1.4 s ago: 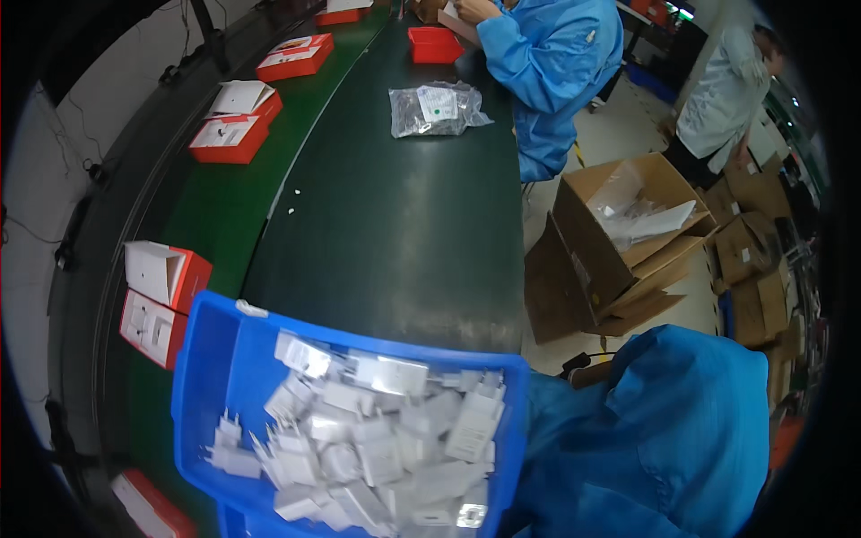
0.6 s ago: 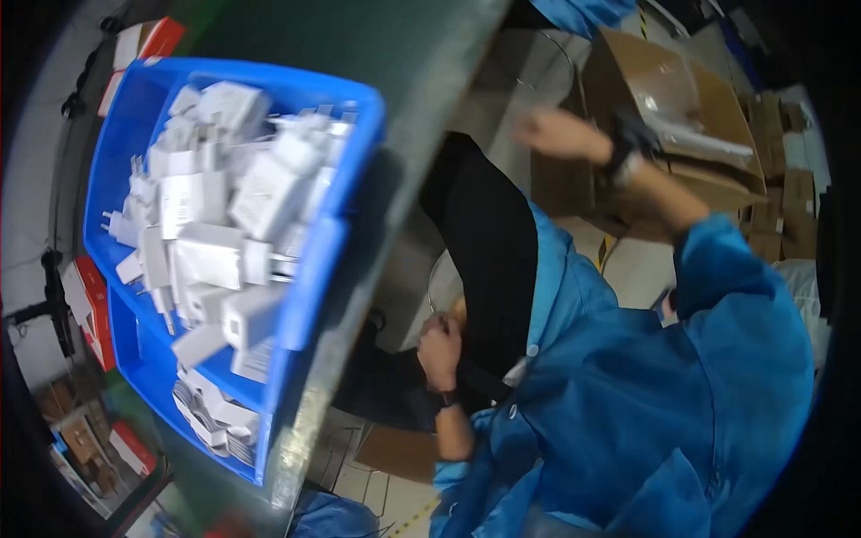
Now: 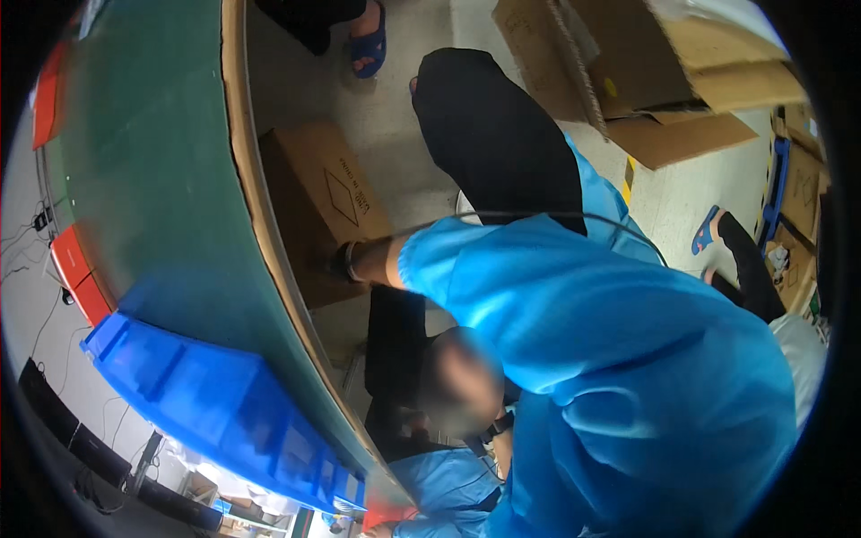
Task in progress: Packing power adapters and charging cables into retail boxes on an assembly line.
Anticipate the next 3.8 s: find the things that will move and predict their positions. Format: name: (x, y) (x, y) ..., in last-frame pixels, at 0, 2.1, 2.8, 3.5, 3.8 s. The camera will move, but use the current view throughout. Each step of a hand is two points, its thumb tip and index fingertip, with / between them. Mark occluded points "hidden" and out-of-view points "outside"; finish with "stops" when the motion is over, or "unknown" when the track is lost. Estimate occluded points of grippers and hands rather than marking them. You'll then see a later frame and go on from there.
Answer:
brown cardboard carton: (320, 208) (391, 211) (392, 214) (393, 214) (522, 294)
left hand: (474, 344)/(459, 337) (489, 339)/(467, 310) (497, 343)/(470, 308) (500, 343)/(471, 309) (504, 343)/(475, 314)
right hand: (342, 261)/(337, 248) (423, 97)/(439, 91) (414, 168)/(424, 155) (416, 134)/(413, 121) (415, 114)/(415, 102)

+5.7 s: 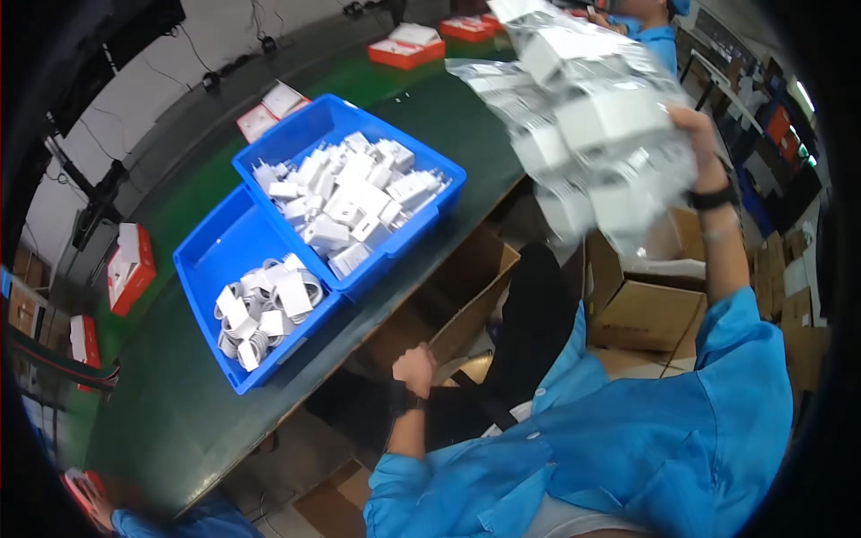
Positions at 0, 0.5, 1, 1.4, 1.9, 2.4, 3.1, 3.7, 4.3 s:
clear bag of white adapters: (592, 121) (459, 125) (347, 54) stops
white power adapter: hidden hidden (372, 201) (364, 156) (400, 95) (301, 52) (294, 44) (284, 33) (284, 33)
coiled white cable: hidden hidden hidden hidden hidden (218, 279) (203, 201) (235, 116) (342, 86)
left hand: (428, 351)/(425, 351) (387, 324)/(383, 321) (482, 394)/(473, 379) (452, 373)/(445, 364) (365, 403)/(367, 393) (263, 333)/(240, 314) (235, 276)/(216, 254) (252, 173)/(223, 103) (251, 328)/(239, 308)
right hand: (668, 113)/(635, 111) (487, 117)/(492, 118) (385, 210)/(368, 192) (364, 165)/(352, 170) (397, 68)/(373, 81) (285, 55)/(296, 43) (321, 89)/(325, 87) (246, 166)/(236, 145) (349, 89)/(352, 81)

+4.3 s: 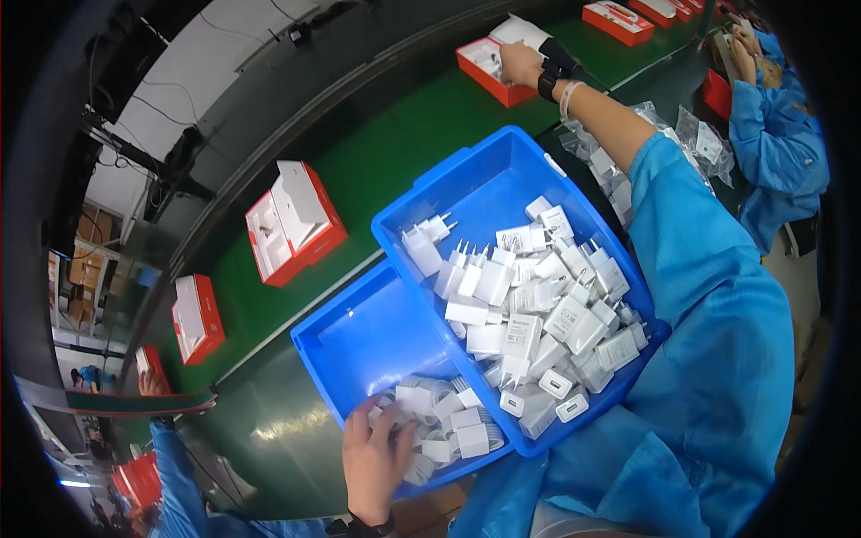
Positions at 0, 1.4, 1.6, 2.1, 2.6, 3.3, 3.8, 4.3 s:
coiled white cable: (500, 71) (531, 59) (531, 59) hidden hidden hidden hidden hidden
coiled white cable: (387, 420) (315, 212) (323, 212) (342, 191) (358, 180) (392, 159) stops
white power adapter: (421, 252) (418, 240) (419, 236) (385, 130) (294, 112) (349, 147) (356, 144) (367, 138)
left hand: (408, 428)/(394, 406) (299, 208)/(299, 199) (313, 206)/(306, 200) (340, 203)/(330, 196) (351, 201)/(346, 200) (420, 455)/(406, 435) (438, 481)/(426, 456) (418, 471)/(412, 453)
right hand: (510, 78)/(513, 67) (461, 253)/(437, 256) (467, 244)/(435, 246) (426, 138)/(368, 119) (299, 126)/(280, 101) (341, 154)/(342, 139) (343, 185)/(349, 178) (410, 151)/(415, 150)

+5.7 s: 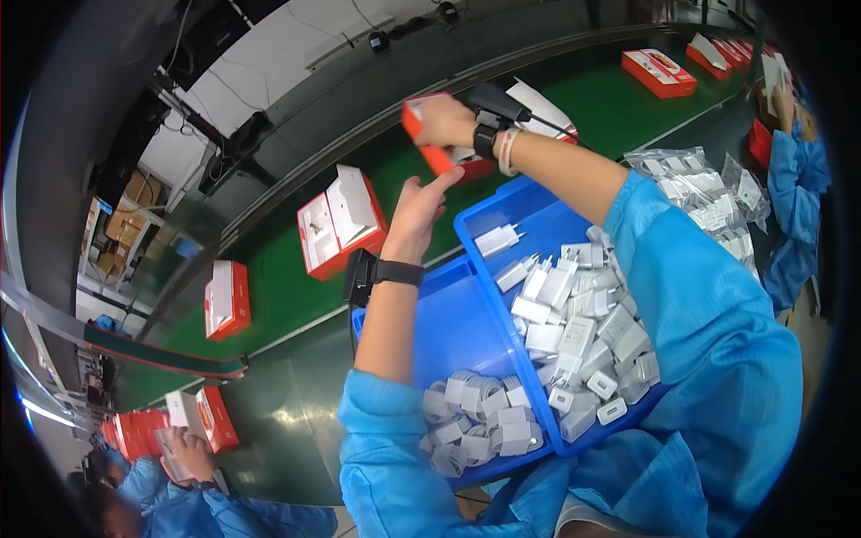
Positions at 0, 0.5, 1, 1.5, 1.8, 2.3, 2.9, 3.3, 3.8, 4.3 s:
white power adapter: hidden hidden hidden (532, 102) (517, 76) (501, 91) (507, 59) (507, 59) (507, 59) hidden
orange box tray with white insert: (441, 139) (463, 96) (485, 99) (444, 99) (519, 109) (540, 117) (533, 79) (578, 108) (609, 115) (609, 115)
white power adapter: hidden hidden hidden hidden hidden hidden hidden hidden (582, 252) (509, 132)
left hand: (448, 172)/(436, 175) (426, 158)/(408, 124) (408, 137)/(427, 100) (420, 152)/(397, 119) (479, 163)/(463, 135) (501, 173)/(488, 147) (546, 137)/(497, 116) (446, 325)/(441, 295) (472, 424)/(461, 397) (471, 407)/(460, 374)
right hand: (422, 143)/(435, 129) (477, 68)/(446, 91) (518, 84)/(470, 84) (532, 98)/(519, 84) (524, 91)/(507, 66) (504, 89)/(491, 62) (505, 123)/(524, 80) (567, 120)/(576, 98) (591, 254)/(561, 243) (525, 144)/(498, 109)

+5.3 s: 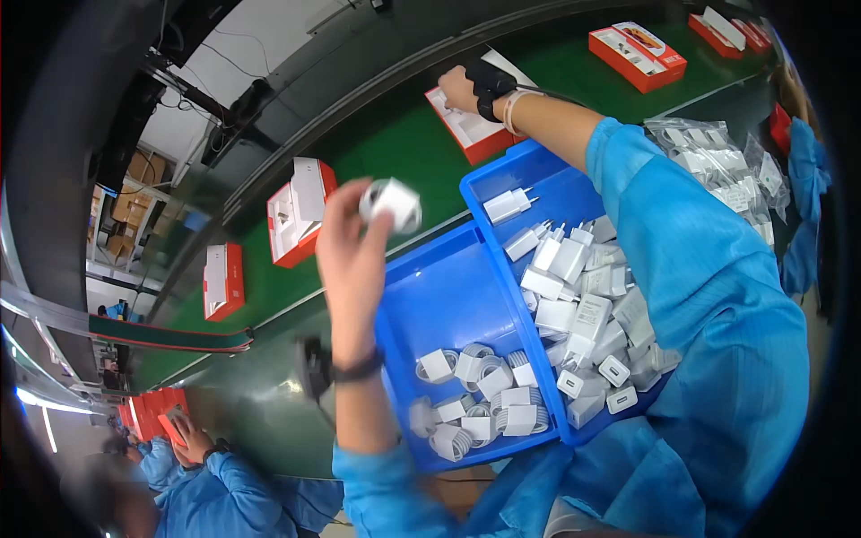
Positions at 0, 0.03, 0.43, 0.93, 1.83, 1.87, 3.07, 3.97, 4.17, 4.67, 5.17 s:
white power adapter: (445, 101) (427, 109) (451, 102) (503, 88) (503, 88) (503, 88) (503, 88) (503, 88) hidden hidden hidden
coiled white cable: (391, 206) (376, 197) (462, 114) (499, 117) (521, 115) (521, 115) (521, 115) (521, 115) hidden hidden hidden
coiled white cable: hidden hidden hidden hidden (365, 357) (349, 348) (340, 200) (338, 208) stops
white power adapter: hidden hidden hidden hidden (528, 302) (529, 301) (521, 268) (506, 221) (463, 157) (347, 109) (384, 128)
orange box tray with white insert: (288, 226) (288, 226) (288, 226) (288, 226) (288, 226) (288, 226) (342, 186) (335, 201) stops
left hand: (379, 230)/(360, 203) (376, 205)/(359, 179) (452, 114)/(433, 104) (434, 220)/(433, 203) (385, 334)/(360, 313) (369, 320)/(343, 301) (342, 198)/(328, 205) (331, 259)/(335, 255) (343, 274)/(350, 270) (350, 278)/(356, 275) (351, 281)/(357, 281)
right hand: (433, 112)/(439, 101) (431, 116)/(438, 105) (473, 121)/(444, 110) (509, 128)/(501, 121) (547, 304)/(517, 283) (548, 302)/(519, 280) (544, 305)/(510, 276) (475, 196)/(469, 178) (451, 148)/(445, 128) (338, 123)/(345, 84) (385, 131)/(391, 115)

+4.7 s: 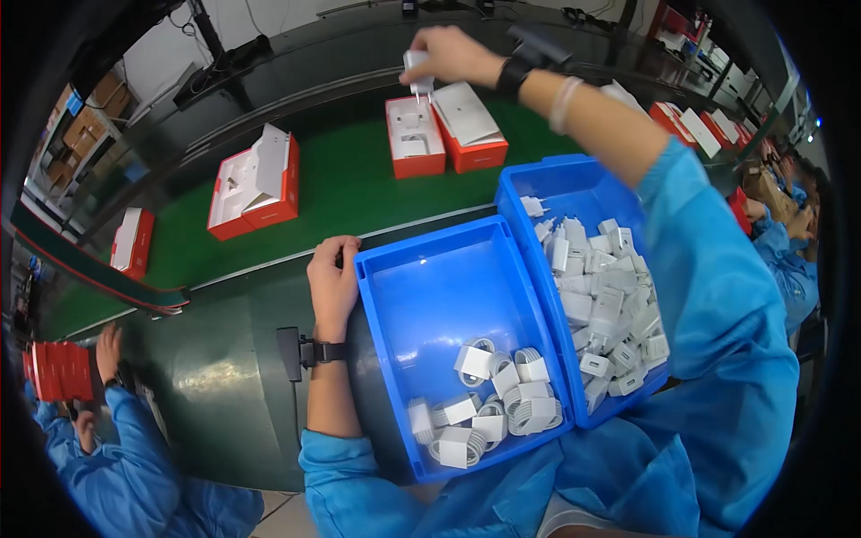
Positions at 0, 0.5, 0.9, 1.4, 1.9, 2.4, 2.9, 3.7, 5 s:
white power adapter: (418, 73) (419, 112) (452, 109) (541, 110) (541, 110) (541, 110) (541, 110) (541, 110) hidden
coiled white cable: (475, 362) (475, 362) (475, 362) (466, 363) (386, 292) (283, 171) (308, 174) (366, 169) (366, 169)
white power adapter: hidden hidden hidden (590, 322) (598, 332) (598, 315) (597, 315) hidden (376, 125)
left hand: (350, 241)/(354, 241) (353, 244)/(357, 247) (366, 277)/(372, 276) (459, 379)/(462, 337) (357, 292)/(349, 253) (268, 169)/(262, 158) (295, 178)/(288, 172) (347, 285)/(349, 282) (359, 297)/(352, 286)
right hand: (406, 80)/(422, 52) (416, 115)/(426, 104) (447, 150)/(444, 143) (606, 338)/(576, 314) (613, 345)/(585, 330) (604, 341)/(587, 323) (605, 335)/(584, 307) (673, 44)/outside (374, 129)/(374, 117)

